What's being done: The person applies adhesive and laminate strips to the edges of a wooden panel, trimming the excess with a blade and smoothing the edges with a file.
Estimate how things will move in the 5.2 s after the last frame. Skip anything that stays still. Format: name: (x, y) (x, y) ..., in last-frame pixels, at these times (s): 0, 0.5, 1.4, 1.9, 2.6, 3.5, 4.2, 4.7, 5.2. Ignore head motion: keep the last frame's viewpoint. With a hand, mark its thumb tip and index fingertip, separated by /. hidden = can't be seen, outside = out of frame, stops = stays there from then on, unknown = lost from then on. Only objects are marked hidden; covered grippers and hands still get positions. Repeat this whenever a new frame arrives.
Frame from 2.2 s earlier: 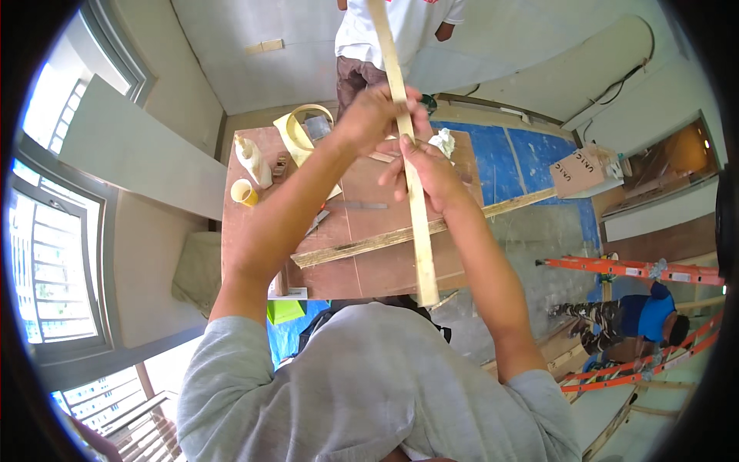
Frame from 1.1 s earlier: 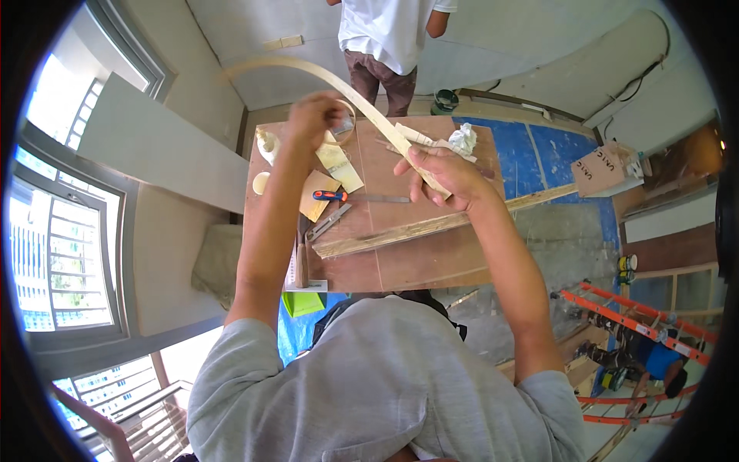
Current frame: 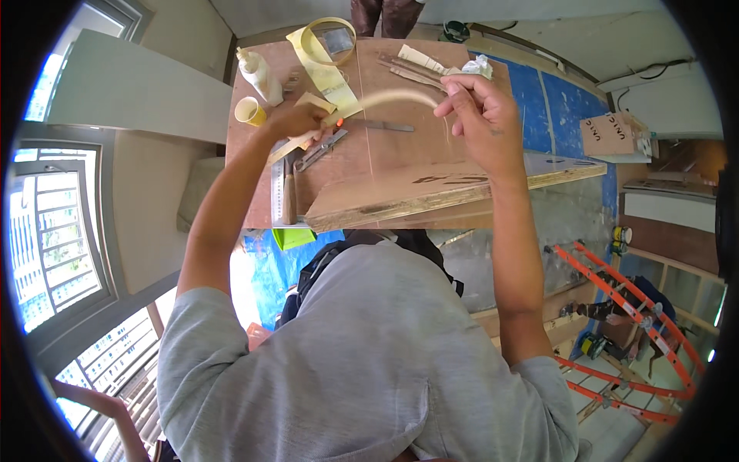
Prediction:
long cream laminate edge strip: (369, 102) (407, 117) (420, 121) hidden hidden hidden hidden hidden hidden
white laminated plywood panel: (445, 189) (445, 189) (455, 154) (454, 144) (425, 124) (466, 46) (496, 90) (565, 160) (604, 172)
left hand: (320, 128)/(330, 125) (367, 94)/(368, 90) (321, 182)/(301, 154) (319, 111)/(316, 103) (355, 36)/(362, 14) (576, 4)/outside (563, 66)/(551, 6) (584, 104)/(573, 33) (598, 107)/(608, 47)
right hand: (450, 84)/(442, 82) (495, 65)/(480, 52) (568, 147)/(551, 131) (541, 110)/(538, 121) (526, 123)/(518, 127) (491, 136)/(474, 125) (417, 143)/(384, 156) (412, 165)/(402, 173) (627, 175)/(636, 158)

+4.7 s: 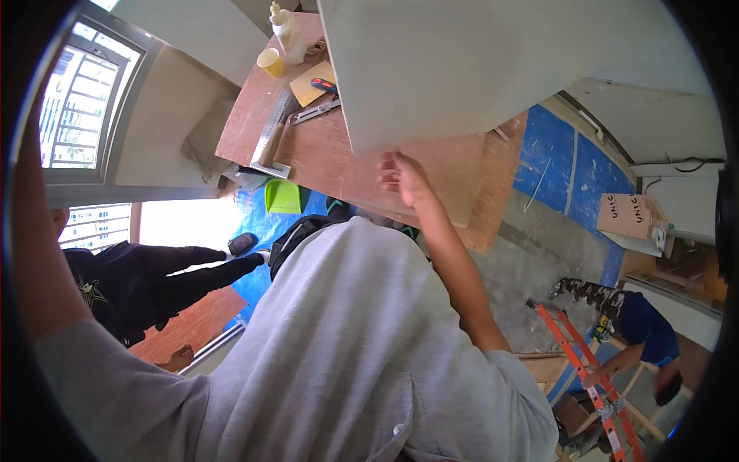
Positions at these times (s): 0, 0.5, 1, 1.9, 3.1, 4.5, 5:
white laminated plywood panel: (445, 58) (460, 52) (453, 53) (485, 44) (469, 60) (488, 47) (478, 51)
left hand: (488, 15)/outside (503, 14)/outside outside (377, 29)/(405, 9) outside outside outside
right hand: (393, 150)/(383, 157) (593, 148)/(608, 128) outside outside outside (637, 23)/(628, 9) outside

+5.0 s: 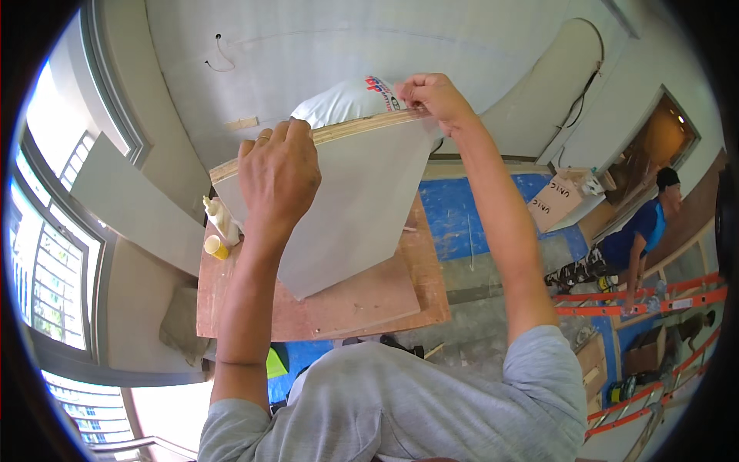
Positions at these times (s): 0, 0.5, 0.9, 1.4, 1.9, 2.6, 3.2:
white laminated plywood panel: (346, 196) (332, 211) (314, 222) (313, 211) (321, 214) (327, 213) (325, 207)
left hand: (304, 135)/(300, 136) (306, 143)/(305, 119) (258, 179)/(253, 152) (286, 161)/(283, 144) (285, 94)/(275, 113) (333, 126)/(317, 128) (135, 206)/(144, 199)
right hand: (396, 84)/(402, 99) (341, 127)/(342, 115) (382, 110)/(378, 107) (374, 77)/(373, 89) (319, 127)/(328, 129) (379, 80)/(367, 81) (356, 111)/(360, 108)

